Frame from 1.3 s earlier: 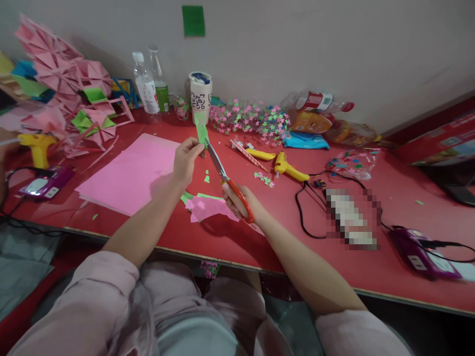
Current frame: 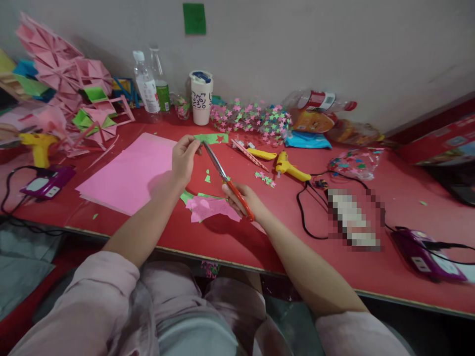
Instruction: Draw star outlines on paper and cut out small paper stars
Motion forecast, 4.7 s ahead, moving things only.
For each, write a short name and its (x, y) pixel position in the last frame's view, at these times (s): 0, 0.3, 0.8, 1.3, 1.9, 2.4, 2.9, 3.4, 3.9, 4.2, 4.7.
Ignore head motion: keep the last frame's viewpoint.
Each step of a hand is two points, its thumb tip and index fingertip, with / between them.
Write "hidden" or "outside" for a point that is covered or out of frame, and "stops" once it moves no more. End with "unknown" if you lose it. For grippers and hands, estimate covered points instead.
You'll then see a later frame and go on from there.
green paper strip: (211, 139) (214, 143) (215, 145) (216, 145) (213, 147) (213, 148) (213, 149) (215, 134) stops
left hand: (198, 138)/(198, 147) (200, 141)/(201, 148) (200, 143)/(199, 149) (201, 143)/(201, 148) (201, 142)/(200, 148) (200, 144)/(200, 150) (199, 143)/(199, 147) (202, 143)/(201, 146) (204, 145)/(203, 148) stops

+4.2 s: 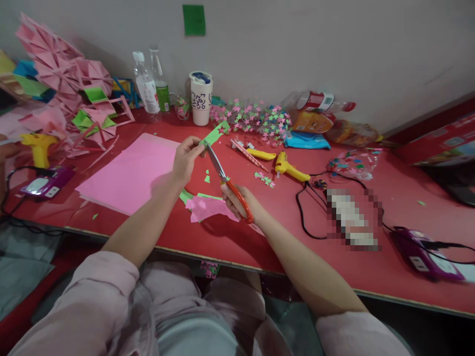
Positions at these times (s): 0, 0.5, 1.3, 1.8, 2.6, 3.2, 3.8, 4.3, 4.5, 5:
green paper strip: (214, 135) (215, 136) (210, 146) (205, 139) (205, 140) (205, 140) (204, 140) (212, 148) (215, 150) (216, 152)

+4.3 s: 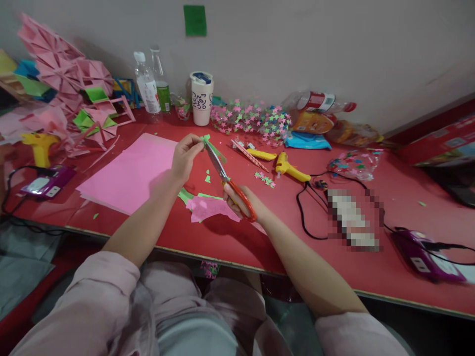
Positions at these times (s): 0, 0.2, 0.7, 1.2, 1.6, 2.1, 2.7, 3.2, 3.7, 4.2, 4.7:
red-handled scissors: (227, 180) (227, 179) (226, 181) (226, 181) (226, 181) (240, 173) (247, 167) (249, 166) (246, 168) (230, 181) (229, 179)
green paper strip: (213, 148) (216, 150) (217, 152) (217, 151) (217, 152) (215, 159) (232, 173) (233, 173) (231, 173) (202, 144) (207, 144)
left hand: (202, 144)/(202, 147) (202, 144)/(201, 145) (203, 145)/(203, 146) (203, 145)/(203, 147) (203, 146)/(202, 147) (207, 149)/(204, 150) (220, 162)/(218, 164) (224, 182)/(224, 182) (232, 172)/(229, 175) (203, 142)/(200, 147) (208, 146)/(201, 143)
right hand: (221, 182)/(228, 197) (222, 182)/(228, 198) (220, 182)/(226, 198) (219, 183)/(228, 197) (219, 184)/(228, 196) (226, 177)/(238, 187) (234, 179)/(240, 182) (235, 177)/(242, 181) (232, 176)/(239, 183) (218, 189)/(232, 193) (221, 183)/(231, 194)

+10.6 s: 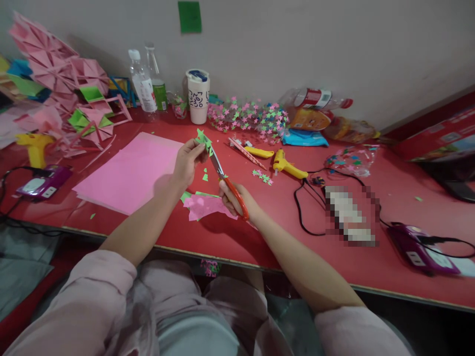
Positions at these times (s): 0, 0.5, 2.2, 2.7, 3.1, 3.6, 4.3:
left hand: (206, 142)/(201, 152) (204, 141)/(199, 151) (196, 137)/(195, 141) (198, 137)/(197, 142) (199, 136)/(195, 143) (198, 139)/(196, 144) (198, 139)/(195, 144)

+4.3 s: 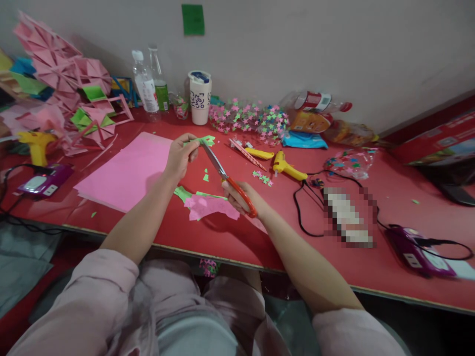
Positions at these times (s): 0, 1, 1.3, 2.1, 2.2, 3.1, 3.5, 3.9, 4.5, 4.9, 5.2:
green paper strip: (206, 141) (207, 140) (208, 142) (208, 144) (208, 142) (203, 140) (207, 137) (193, 135) stops
left hand: (200, 140)/(196, 144) (201, 143)/(200, 148) (206, 145)/(205, 152) (207, 146)/(205, 152) (207, 146)/(205, 152) (189, 129)/(191, 141) (216, 150)/(213, 160) (197, 132)/(197, 144) (200, 136)/(197, 147) stops

